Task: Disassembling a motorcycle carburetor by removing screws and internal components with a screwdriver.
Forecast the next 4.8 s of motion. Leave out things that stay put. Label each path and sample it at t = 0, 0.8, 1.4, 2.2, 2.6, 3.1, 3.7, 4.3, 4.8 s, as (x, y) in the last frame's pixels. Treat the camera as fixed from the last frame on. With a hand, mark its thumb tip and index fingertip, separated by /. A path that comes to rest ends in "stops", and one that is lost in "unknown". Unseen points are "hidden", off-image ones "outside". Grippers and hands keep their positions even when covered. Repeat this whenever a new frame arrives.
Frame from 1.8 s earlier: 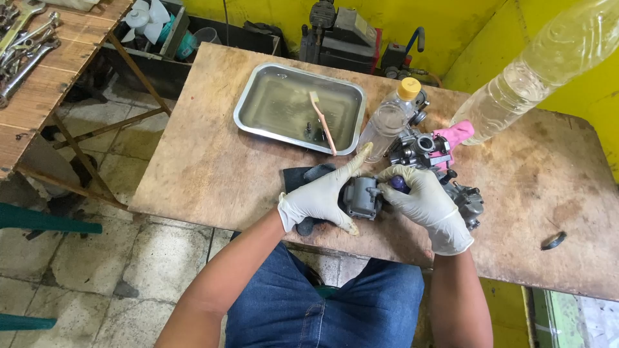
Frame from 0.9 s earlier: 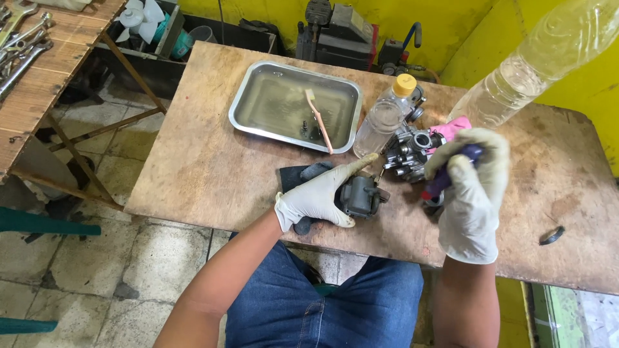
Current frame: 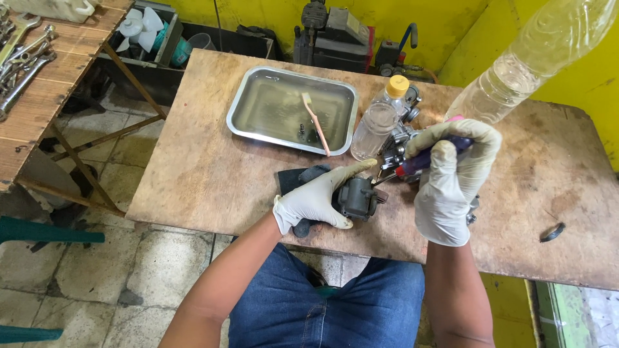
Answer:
purple-handled screwdriver: (416, 164) (403, 158) (405, 161) (404, 160) (404, 160) (402, 159) (395, 151) stops
left hand: (351, 225)/(376, 162) (354, 236)/(375, 164) (349, 225)/(376, 163) (349, 224)/(377, 164) (348, 224)/(376, 164) (350, 224)/(377, 164) (350, 229)/(377, 170) (342, 223)/(375, 176) (342, 225)/(374, 178)
right hand: (443, 144)/(457, 135) (404, 148)/(411, 125) (417, 144)/(418, 131) (416, 143)/(427, 122) (413, 149)/(435, 123) (399, 152)/(429, 128) (379, 153)/(405, 116) (384, 148)/(406, 120) (388, 146)/(407, 108)

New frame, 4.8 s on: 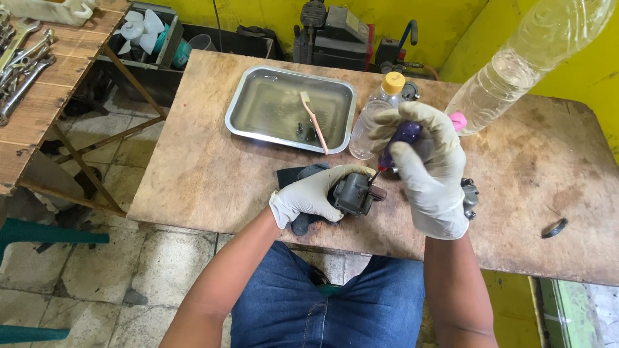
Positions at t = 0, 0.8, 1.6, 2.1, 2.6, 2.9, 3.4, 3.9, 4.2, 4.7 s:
purple-handled screwdriver: (393, 149) (396, 160) (416, 165) (394, 199) (394, 200) (428, 204) (411, 200) (398, 204) (398, 202) (393, 209)
left hand: (340, 223)/(372, 176) (335, 213)/(377, 163) (332, 214)/(375, 172) (331, 215)/(372, 173) (334, 212)/(374, 171) (338, 211)/(376, 172) (339, 209)/(376, 172) (339, 213)/(375, 181) (341, 228)/(378, 179) (360, 223)/(374, 183)
right hand: (382, 143)/(401, 104) (393, 149)/(409, 123) (445, 154)/(459, 129) (372, 197)/(378, 189) (376, 189)/(378, 187) (452, 182)/(433, 188) (464, 178)/(440, 190) (423, 182)/(421, 187) (423, 185)/(420, 192) (424, 199)/(409, 203)

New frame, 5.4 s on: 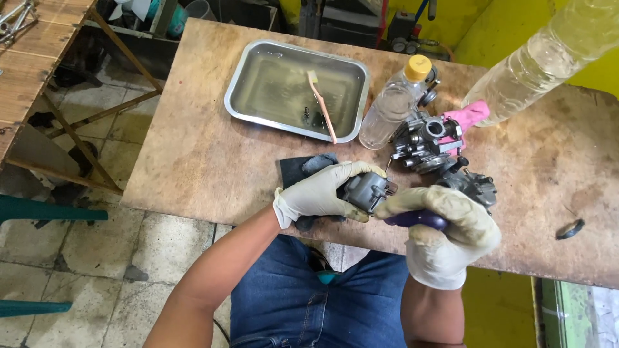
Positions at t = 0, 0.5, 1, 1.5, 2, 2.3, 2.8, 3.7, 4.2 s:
purple-handled screwdriver: (406, 218) (402, 201) (394, 214) (403, 210) (399, 207) (399, 206) (404, 206) (411, 208) (412, 208)
right hand: (393, 228)/(407, 205) (371, 197)/(419, 174) (415, 232)/(398, 207) (415, 213)/(417, 189) (399, 207)/(412, 192) (410, 210)/(426, 183) (408, 198)/(420, 198) (438, 208)/(420, 182) (427, 216)/(439, 196)

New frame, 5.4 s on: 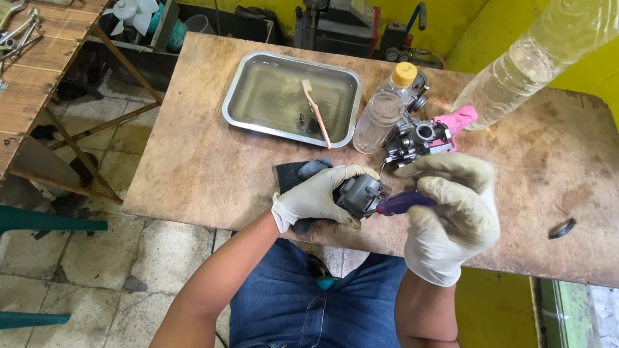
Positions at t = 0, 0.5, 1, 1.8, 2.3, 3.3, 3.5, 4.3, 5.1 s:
purple-handled screwdriver: (399, 203) (396, 208) (398, 199) (402, 202) (401, 202) (421, 140) (336, 92) (235, 113) (386, 110)
right hand: (413, 207)/(425, 185) (430, 216)/(413, 203) (420, 197)/(427, 181) (410, 206)/(428, 192) (432, 204)/(431, 189) (453, 134)/(467, 107) (352, 71)/(347, 49) (226, 125)/(221, 116) (406, 93)/(430, 74)

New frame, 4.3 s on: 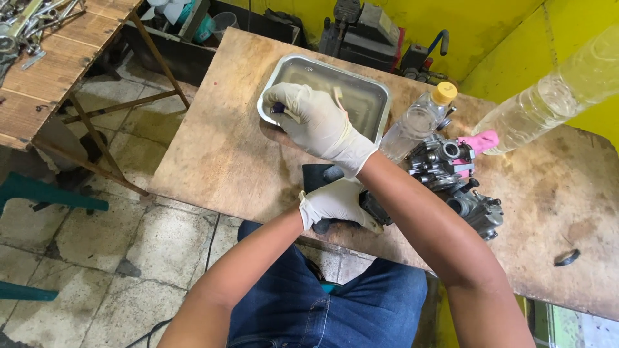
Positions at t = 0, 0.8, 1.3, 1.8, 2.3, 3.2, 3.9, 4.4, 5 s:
purple-handled screwdriver: (279, 107) (435, 121) (482, 182) (481, 189) (448, 201) (429, 159) (422, 152) (421, 159) (422, 153)
left hand: (383, 231)/(390, 189) (380, 233)/(404, 191) (379, 234)/(403, 187) (380, 239)/(404, 181) (376, 239)/(404, 179) (386, 242)/(402, 184) (385, 240)/(400, 188) stops
right hand: (267, 118)/(266, 108) (454, 108)/(486, 92) (503, 168)/(523, 159) (519, 191)/(509, 179) (512, 220)/(496, 216) (466, 136)/(438, 139) (418, 120)/(446, 128) (418, 133)/(424, 128) (432, 136)/(439, 122)

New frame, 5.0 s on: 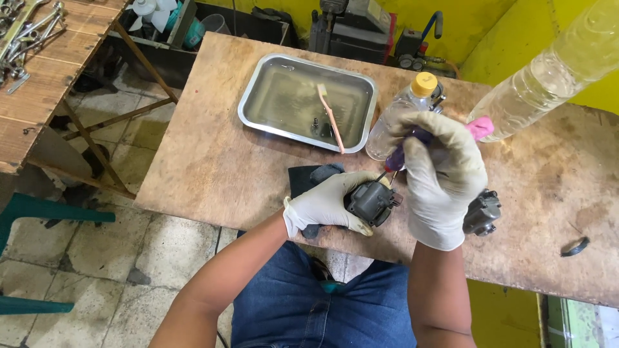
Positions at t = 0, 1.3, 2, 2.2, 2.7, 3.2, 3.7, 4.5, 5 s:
left hand: (370, 236)/(388, 190) (370, 237)/(389, 170) (373, 236)/(390, 178) (373, 237)/(391, 183) (373, 238)/(391, 185) (371, 237)/(390, 187) (372, 238)/(390, 186) (370, 236)/(391, 190) (370, 239)/(390, 182)
right hand: (409, 135)/(414, 120) (412, 143)/(422, 133) (410, 139)/(428, 122) (414, 146)/(432, 119) (419, 140)/(446, 114) (410, 136)/(429, 120) (416, 143)/(432, 118) (424, 156)/(438, 124) (416, 145)/(439, 120)

